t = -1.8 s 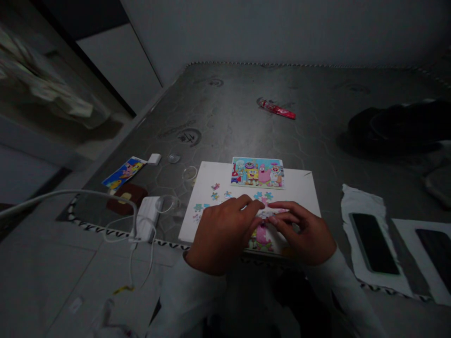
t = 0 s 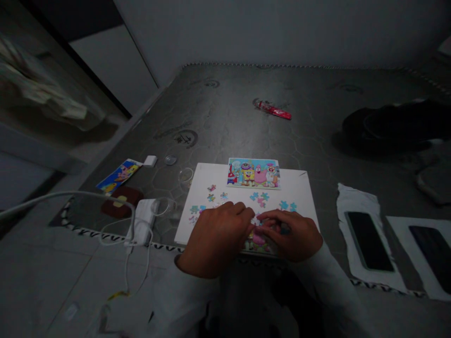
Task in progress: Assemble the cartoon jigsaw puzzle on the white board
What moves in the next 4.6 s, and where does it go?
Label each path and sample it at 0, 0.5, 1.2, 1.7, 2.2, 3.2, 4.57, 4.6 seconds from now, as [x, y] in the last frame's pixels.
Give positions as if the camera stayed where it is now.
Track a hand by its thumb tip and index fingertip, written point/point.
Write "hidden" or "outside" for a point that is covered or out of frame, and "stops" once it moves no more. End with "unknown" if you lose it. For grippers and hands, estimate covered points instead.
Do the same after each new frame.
right hand: [258, 223]/[259, 218] [261, 222]/[260, 217] [258, 230]/[261, 221] [252, 235]/[261, 227] [255, 230]/[260, 222] [261, 222]/[261, 215] [262, 221]/[261, 220] [262, 221]/[260, 220]

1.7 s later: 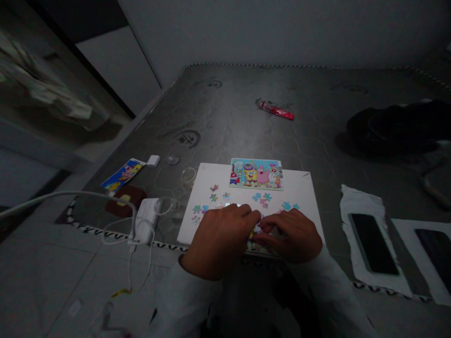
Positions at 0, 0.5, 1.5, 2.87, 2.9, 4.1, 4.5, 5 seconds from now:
pale blue and pink jigsaw piece: [258, 228] [257, 226] [259, 220] [258, 223] [259, 223] [268, 222] stops
left hand: [246, 228]/[252, 225] [247, 227]/[248, 225] [249, 222]/[246, 220] [252, 222]/[247, 223] [251, 223]/[248, 222] [254, 223]/[258, 219] [252, 225]/[259, 219] [253, 223]/[261, 216]
right hand: [255, 236]/[264, 228] [257, 231]/[262, 223] [264, 223]/[264, 216] [265, 222]/[264, 221] [265, 222]/[263, 221] [265, 228]/[274, 221] [264, 231]/[272, 222] [265, 230]/[270, 220]

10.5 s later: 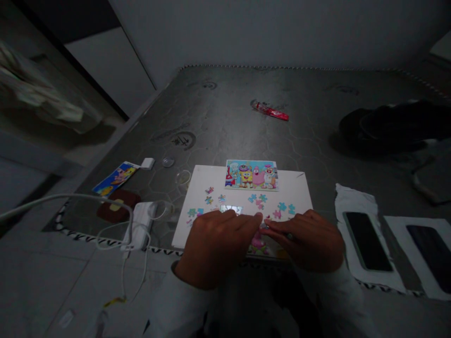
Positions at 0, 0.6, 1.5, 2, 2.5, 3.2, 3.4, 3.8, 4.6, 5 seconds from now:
left hand: [253, 225]/[258, 220] [253, 224]/[256, 222] [250, 227]/[253, 220] [248, 228]/[254, 219] [247, 227]/[255, 216] [249, 227]/[252, 221] [250, 227]/[250, 223] [248, 226]/[250, 221] [248, 224]/[249, 222] [256, 226]/[247, 224]
right hand: [267, 229]/[269, 225] [266, 227]/[268, 225] [264, 230]/[267, 224] [262, 231]/[266, 224] [263, 230]/[266, 224] [263, 231]/[266, 225] [263, 230]/[266, 224] [264, 229]/[266, 221] [266, 227]/[265, 220] [265, 226]/[264, 217]

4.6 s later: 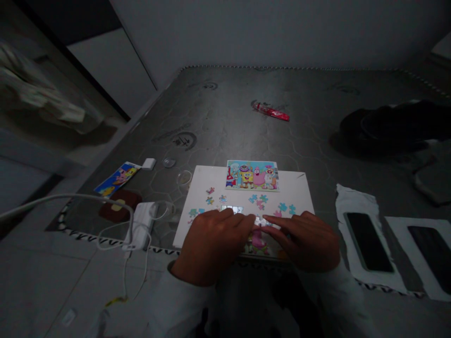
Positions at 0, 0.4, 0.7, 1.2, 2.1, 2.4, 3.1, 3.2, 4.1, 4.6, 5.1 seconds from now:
pale blue and pink jigsaw piece: [260, 222] [259, 220] [261, 222] [259, 222] [273, 232] [271, 229] [266, 224] [267, 225] [269, 223] [270, 227] [266, 229]
left hand: [249, 224]/[250, 221] [257, 226]/[247, 224] [249, 226]/[252, 220] [256, 229]/[247, 226] [260, 230]/[262, 228] [258, 228]/[258, 229] [261, 235]/[251, 239] [262, 236]/[253, 239] [259, 232]/[255, 230] [254, 231]/[253, 223] [252, 232]/[253, 227]
right hand: [267, 227]/[266, 219] [266, 225]/[264, 217] [266, 226]/[264, 218] [267, 224]/[263, 218] [266, 235]/[272, 234] [268, 233]/[273, 230] [270, 225]/[265, 216] [269, 226]/[267, 220] [271, 225]/[269, 216] [264, 231]/[269, 224] [265, 235]/[264, 225]

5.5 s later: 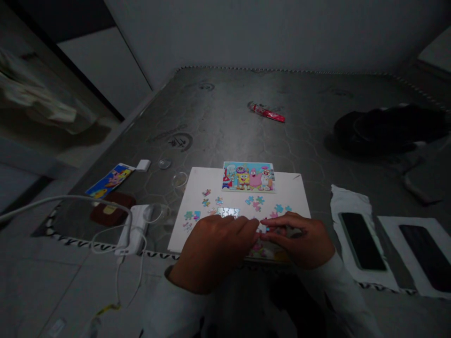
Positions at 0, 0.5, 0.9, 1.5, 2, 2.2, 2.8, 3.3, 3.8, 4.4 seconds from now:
pale blue and pink jigsaw piece: [262, 228] [255, 222] [255, 222] [255, 222] [255, 222] [255, 222] hidden hidden hidden hidden
white jigsaw piece with dark red tip: hidden [267, 221] [266, 222] [269, 223] [275, 218] [275, 219] [256, 225] [257, 227] [258, 228] [255, 231]
left hand: [254, 233]/[250, 229] [241, 227]/[240, 220] [232, 219]/[234, 211] [231, 219]/[234, 210] [231, 220]/[235, 210] [231, 221]/[237, 212] [236, 232]/[247, 223] [232, 234]/[248, 224] [238, 234]/[252, 223] [239, 234]/[248, 228]
right hand: [262, 235]/[261, 223] [270, 224]/[269, 215] [268, 227]/[268, 217] [267, 227]/[267, 219] [275, 221]/[274, 214] [273, 222]/[274, 213] [255, 231]/[257, 221] [252, 233]/[258, 225] stops

